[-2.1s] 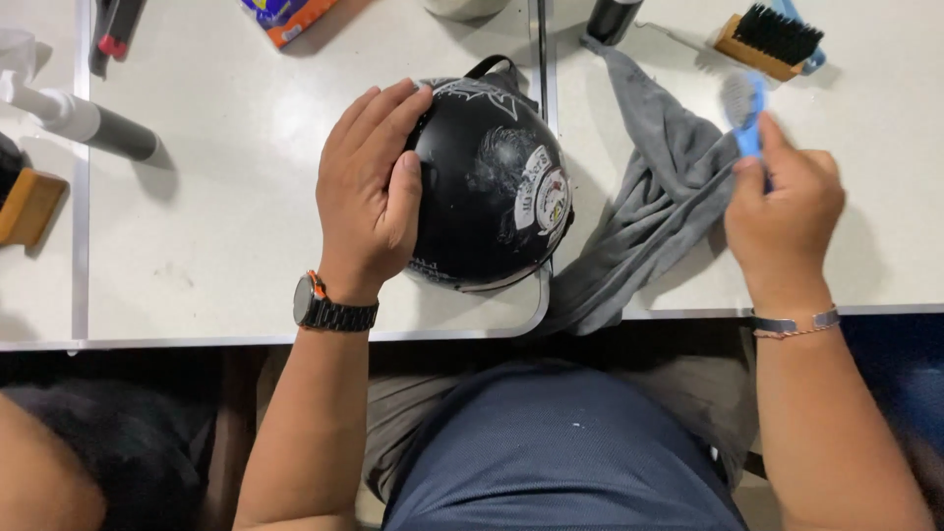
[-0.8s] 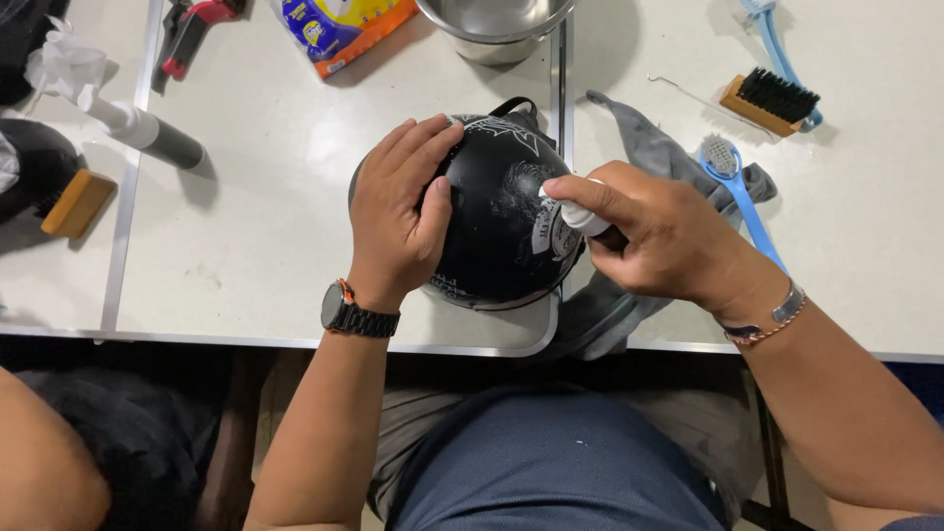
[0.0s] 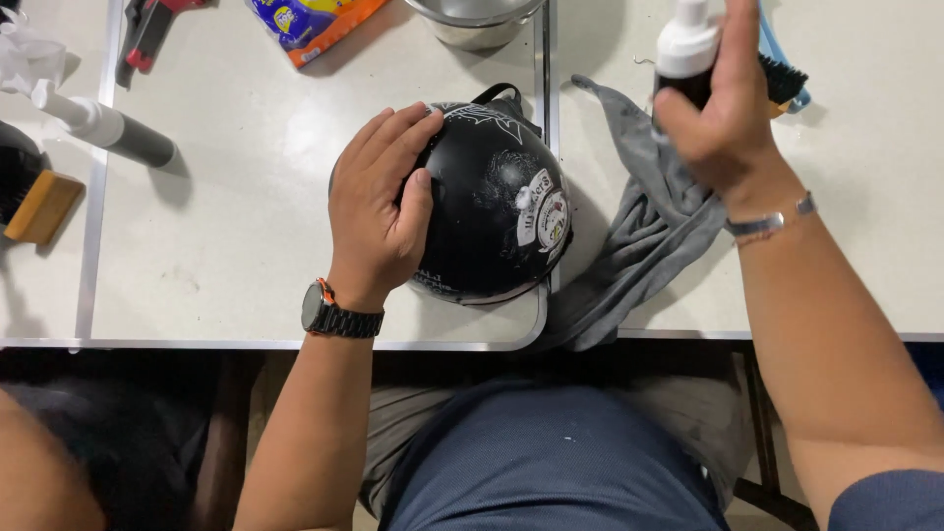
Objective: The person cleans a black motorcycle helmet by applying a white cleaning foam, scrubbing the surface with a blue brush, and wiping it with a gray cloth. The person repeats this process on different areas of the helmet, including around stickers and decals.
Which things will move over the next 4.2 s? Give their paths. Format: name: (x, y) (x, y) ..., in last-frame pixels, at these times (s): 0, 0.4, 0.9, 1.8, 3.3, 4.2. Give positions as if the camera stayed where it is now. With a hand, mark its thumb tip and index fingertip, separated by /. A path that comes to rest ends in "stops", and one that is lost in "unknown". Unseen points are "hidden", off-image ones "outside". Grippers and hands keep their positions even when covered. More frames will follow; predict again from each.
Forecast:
blue long-handled scrub brush: (735, 192) (735, 192) (735, 192) (590, 229) (591, 233) (610, 216)
black foam bottle with white pump: (684, 62) (612, 3) (605, 38) stops
right hand: (665, 91)/outside (586, 20)/outside (716, 187)/(763, 151) (581, 241)/(579, 211) (573, 241)/(580, 204) (581, 218)/(588, 195)

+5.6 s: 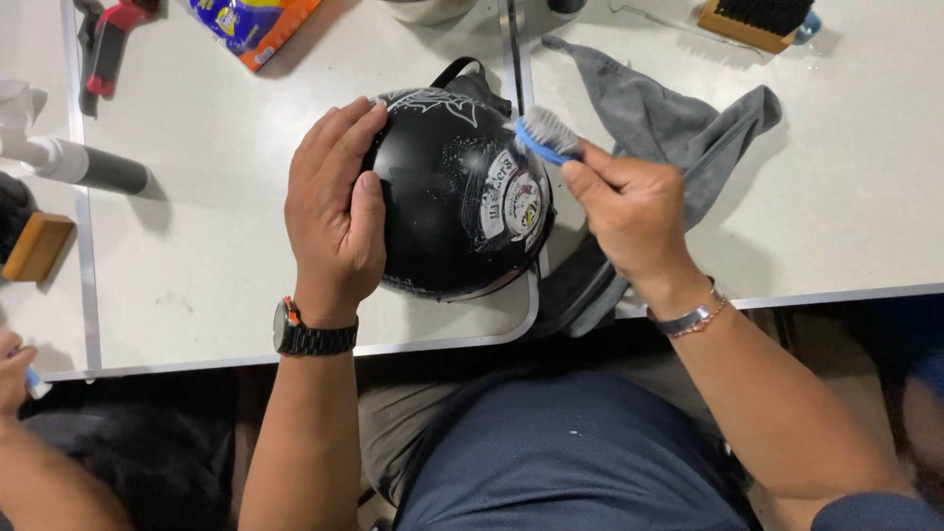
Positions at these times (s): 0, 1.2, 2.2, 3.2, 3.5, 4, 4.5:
black motorcycle helmet with stickers: (438, 192) (450, 191) (448, 189) (437, 190) (436, 191) (438, 192) (417, 193)
blue long-handled scrub brush: (587, 164) (596, 227) (568, 225) (569, 249) (573, 204) (581, 179) (828, 154)
left hand: (366, 170)/(381, 115) (371, 169)/(383, 113) (368, 169)/(383, 112) (364, 172)/(379, 109) (362, 173)/(378, 109) (367, 174)/(381, 115) (343, 175)/(354, 117)
right hand: (566, 170)/(569, 139) (566, 228)/(568, 215) (538, 232)/(553, 194) (548, 252)/(546, 220) (549, 206)/(554, 177) (557, 171)/(558, 167) (810, 145)/(826, 110)

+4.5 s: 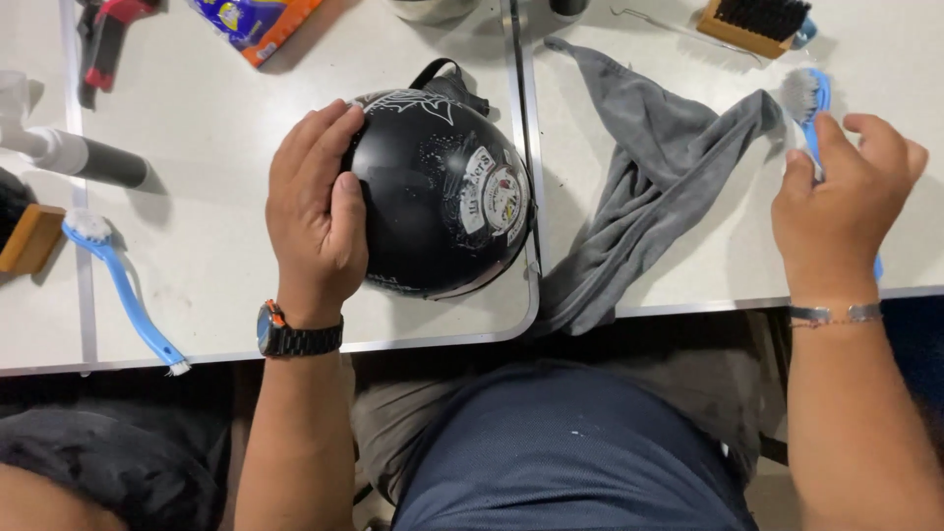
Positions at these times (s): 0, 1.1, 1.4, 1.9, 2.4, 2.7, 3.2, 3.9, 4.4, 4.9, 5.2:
black motorcycle helmet with stickers: (419, 192) (378, 191) (404, 214) (410, 197) (409, 198) (406, 202) (474, 180) (442, 159) (424, 103) (449, 148) (465, 153)
blue long-handled scrub brush: (820, 159) (838, 176) stops
gray cloth: (652, 177) (423, 210) (406, 140) (630, 172) (650, 164) (650, 164) (650, 164) (650, 164) (598, 227) (579, 213) (592, 228)
left hand: (345, 173)/(357, 115) (335, 177)/(347, 119) (330, 177)/(353, 125) (334, 179)/(346, 120) (297, 224)/(280, 152) (269, 249)/(256, 165) (295, 141)/(317, 109) (358, 272)/(437, 244) (327, 225)/(410, 177) (412, 263)/(479, 236) (436, 271)/(508, 246)
right hand: (803, 151)/(818, 116) (476, 302)/(449, 256) (467, 157)/(434, 116) (747, 155)/(757, 201) (549, 204)/(519, 155) (527, 216)/(516, 154) (568, 273)/(544, 224) (589, 346)/(574, 256) (687, 169)/(681, 150) (578, 241)/(604, 165) (584, 233)/(595, 213)

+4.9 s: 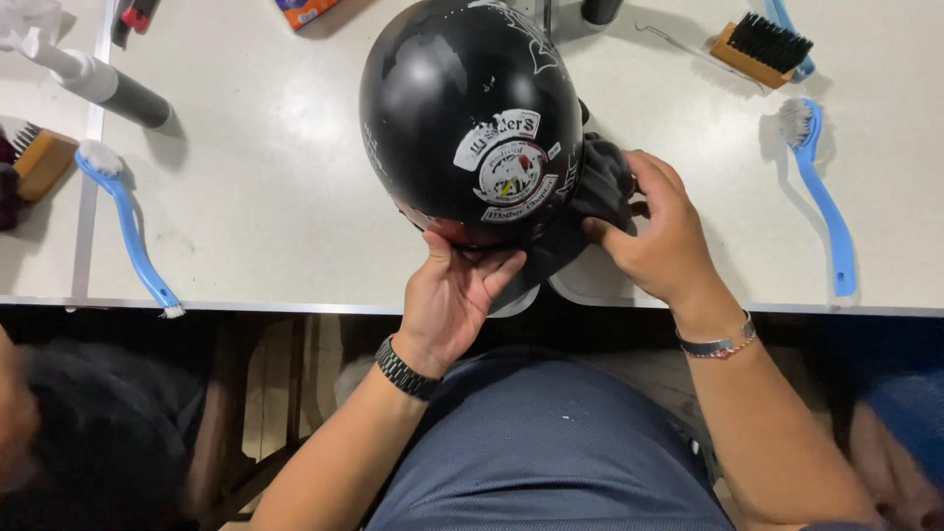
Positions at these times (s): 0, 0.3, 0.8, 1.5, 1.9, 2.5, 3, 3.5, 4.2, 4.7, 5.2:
black motorcycle helmet with stickers: (472, 125) (487, 131) (486, 139) (486, 139) (486, 139) (478, 144) (489, 129) (487, 130) (495, 128) stops
gray cloth: (587, 199) (595, 219) (527, 263) (527, 263) (527, 263) (519, 270) (504, 259) stops
left hand: (424, 226)/(490, 211) (447, 236)/(517, 223) (475, 270)/(501, 283) (392, 236)/(402, 257) (401, 242)/(402, 266) (481, 266)/(359, 141) (483, 253)/(362, 123) (480, 260)/(359, 138) (400, 248)/(392, 278) (404, 249)/(396, 281) (409, 247)/(399, 275)
right hand: (583, 224)/(615, 156) (588, 220)/(600, 203) (735, 224)/(747, 202) (629, 204)/(634, 203) (618, 213)/(624, 210) (586, 227)/(598, 188) (530, 257)/(560, 225) (641, 250)/(645, 241) (831, 369)/(770, 343) (572, 352)/(598, 360) (562, 348)/(587, 344)

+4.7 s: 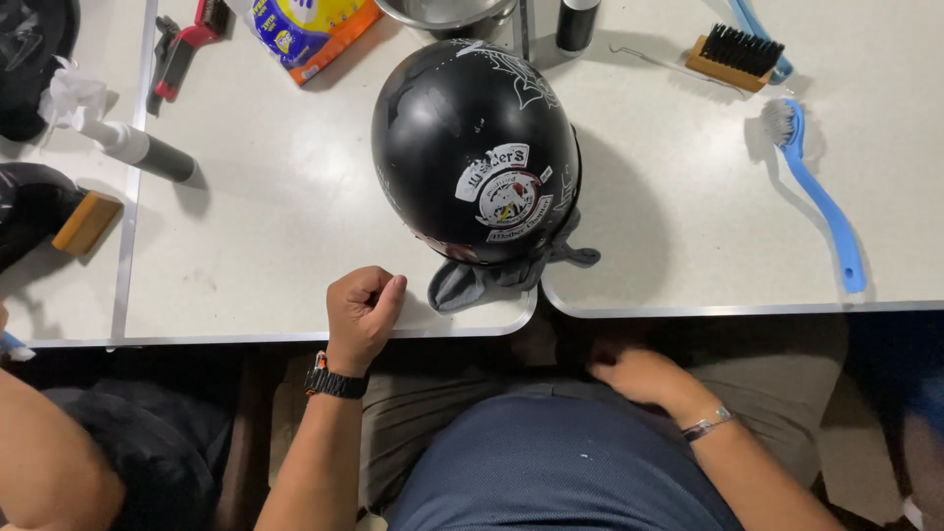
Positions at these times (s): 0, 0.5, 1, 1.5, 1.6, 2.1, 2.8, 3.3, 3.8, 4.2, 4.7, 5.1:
black foam bottle with white pump: (577, 21) (577, 21) (577, 21) (577, 21) (577, 21) (577, 21) outside (649, 143) (573, 194) (570, 186) (573, 180) (560, 189)
right hand: (580, 368)/(611, 376) (568, 364)/(598, 359) (570, 371)/(558, 360) (581, 401)/(562, 377) (580, 414)/(555, 385) (526, 411)/(496, 390) (539, 21)/outside (618, 144)/(647, 52) (565, 219)/(532, 154) (573, 199)/(526, 139) (576, 198)/(527, 137) (568, 204)/(515, 146)

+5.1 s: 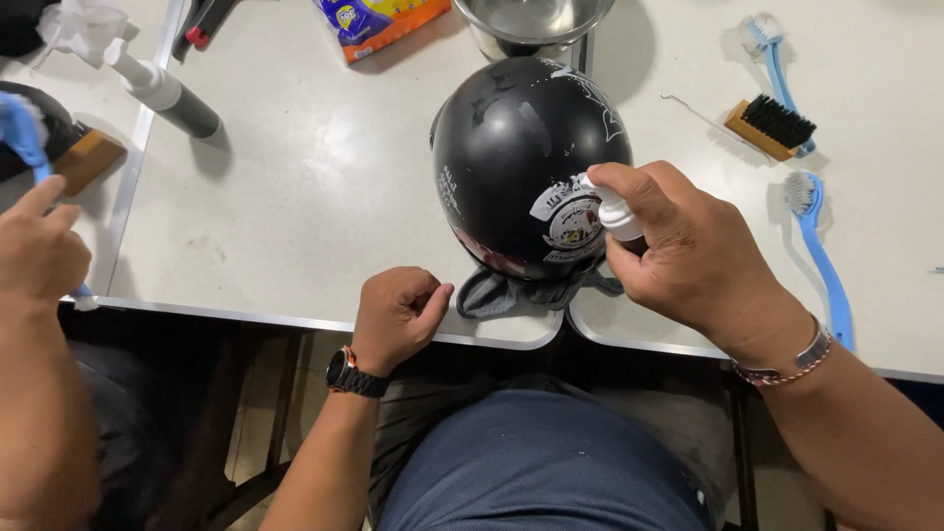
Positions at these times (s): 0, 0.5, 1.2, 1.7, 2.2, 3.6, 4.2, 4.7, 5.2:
black motorcycle helmet with stickers: (531, 168) (531, 168) (531, 168) (531, 168) (531, 168) (542, 180) (544, 184) (538, 186) (545, 183)
blue long-handled scrub brush: (823, 263) (823, 263) (823, 263) (823, 263) (823, 263) (657, 246) (641, 246) (641, 262) (625, 289)
black foam bottle with white pump: (622, 221) (624, 222) (620, 240) (676, 202) (657, 45) (665, 72) stops
left hand: (446, 285)/(426, 314) (446, 283)/(429, 313) (447, 283)/(428, 313) (448, 286)/(429, 313) (442, 285)/(426, 313) (586, 119)/(603, 93) (583, 125)/(598, 99) (575, 131)/(595, 101) (572, 127)/(593, 97)
right hand: (629, 237)/(598, 174) (614, 236)/(601, 183) (616, 253)/(601, 203) (640, 235)/(693, 135) (637, 58)/(678, 2) (632, 238)/(655, 206) (610, 237)/(626, 209) (618, 252)/(636, 227) (596, 286)/(614, 259)

